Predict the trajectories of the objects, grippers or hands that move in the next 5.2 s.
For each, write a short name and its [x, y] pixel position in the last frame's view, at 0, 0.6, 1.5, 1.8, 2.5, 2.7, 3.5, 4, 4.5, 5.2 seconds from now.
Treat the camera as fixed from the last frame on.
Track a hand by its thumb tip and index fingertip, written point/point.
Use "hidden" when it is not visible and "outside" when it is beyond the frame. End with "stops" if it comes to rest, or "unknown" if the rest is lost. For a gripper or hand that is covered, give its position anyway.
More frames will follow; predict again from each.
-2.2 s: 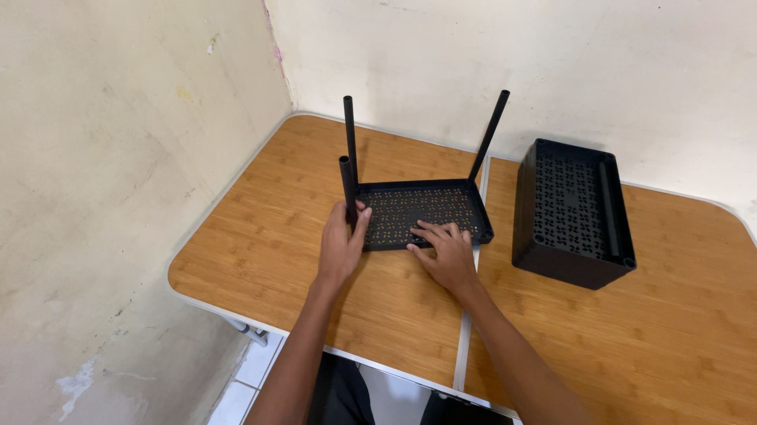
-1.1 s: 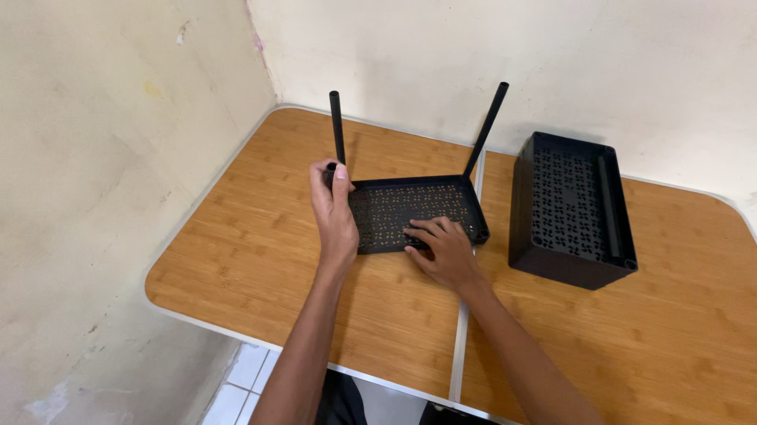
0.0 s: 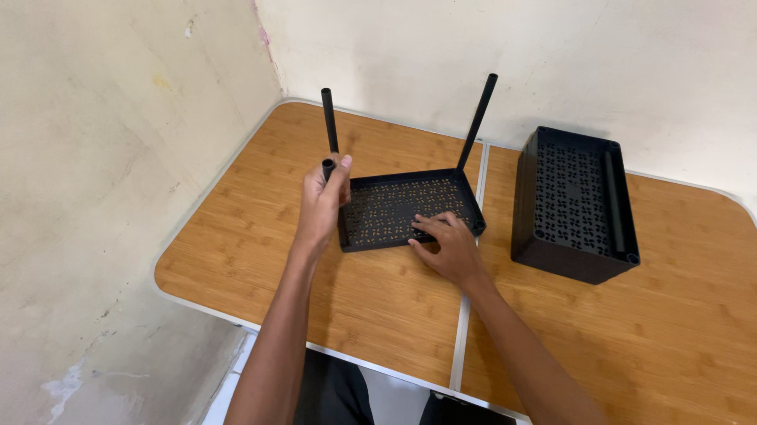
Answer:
left hand: [348, 156]/[341, 185] [349, 162]/[338, 197] [353, 173]/[346, 205] [348, 175]/[349, 187] [351, 175]/[347, 206] [340, 167]/[346, 181] [332, 161]/[336, 195] [334, 164]/[353, 184] [356, 157]/[340, 193] [348, 164]/[342, 199]

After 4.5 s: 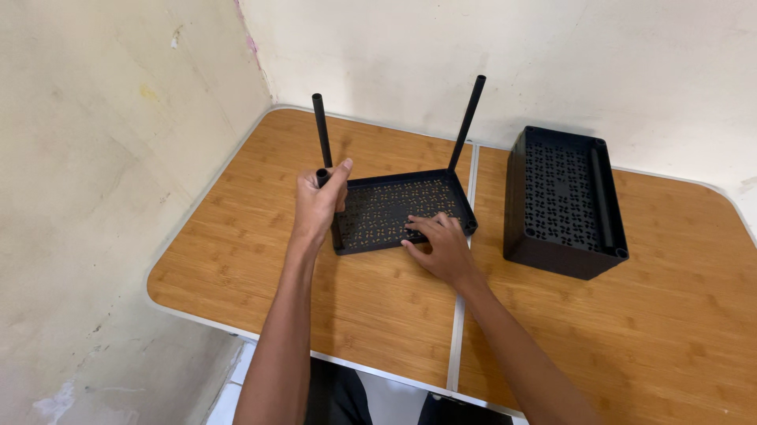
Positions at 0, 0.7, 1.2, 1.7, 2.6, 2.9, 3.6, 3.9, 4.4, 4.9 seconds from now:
left hand: [346, 162]/[331, 197] [339, 168]/[333, 204] [333, 163]/[340, 195] [341, 172]/[338, 205] [322, 161]/[340, 194] [327, 159]/[334, 195] [324, 160]/[330, 197] [300, 154]/[322, 182] [300, 151]/[315, 192] [299, 151]/[312, 183]

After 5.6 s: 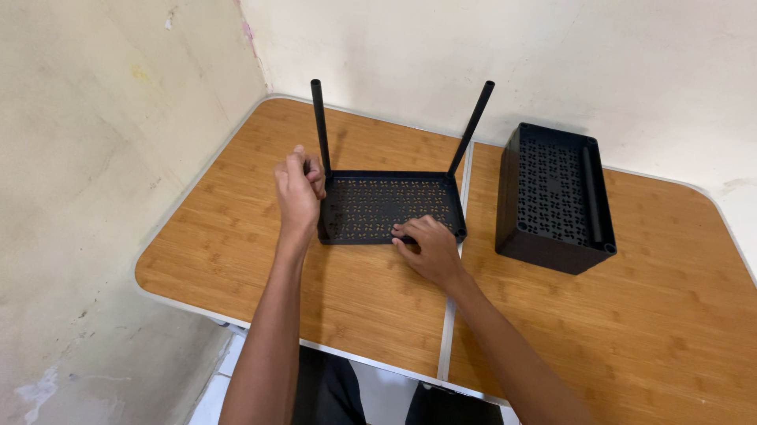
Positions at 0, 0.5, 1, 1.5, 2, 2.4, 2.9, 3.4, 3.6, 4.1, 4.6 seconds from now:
left hand: [294, 146]/[308, 179] [293, 143]/[308, 168] [294, 139]/[301, 179] [293, 148]/[312, 177] [295, 142]/[298, 176] [299, 143]/[316, 171] [295, 142]/[302, 178] [292, 142]/[309, 177] [300, 145]/[318, 175] [300, 153]/[310, 188] [306, 144]/[324, 172]

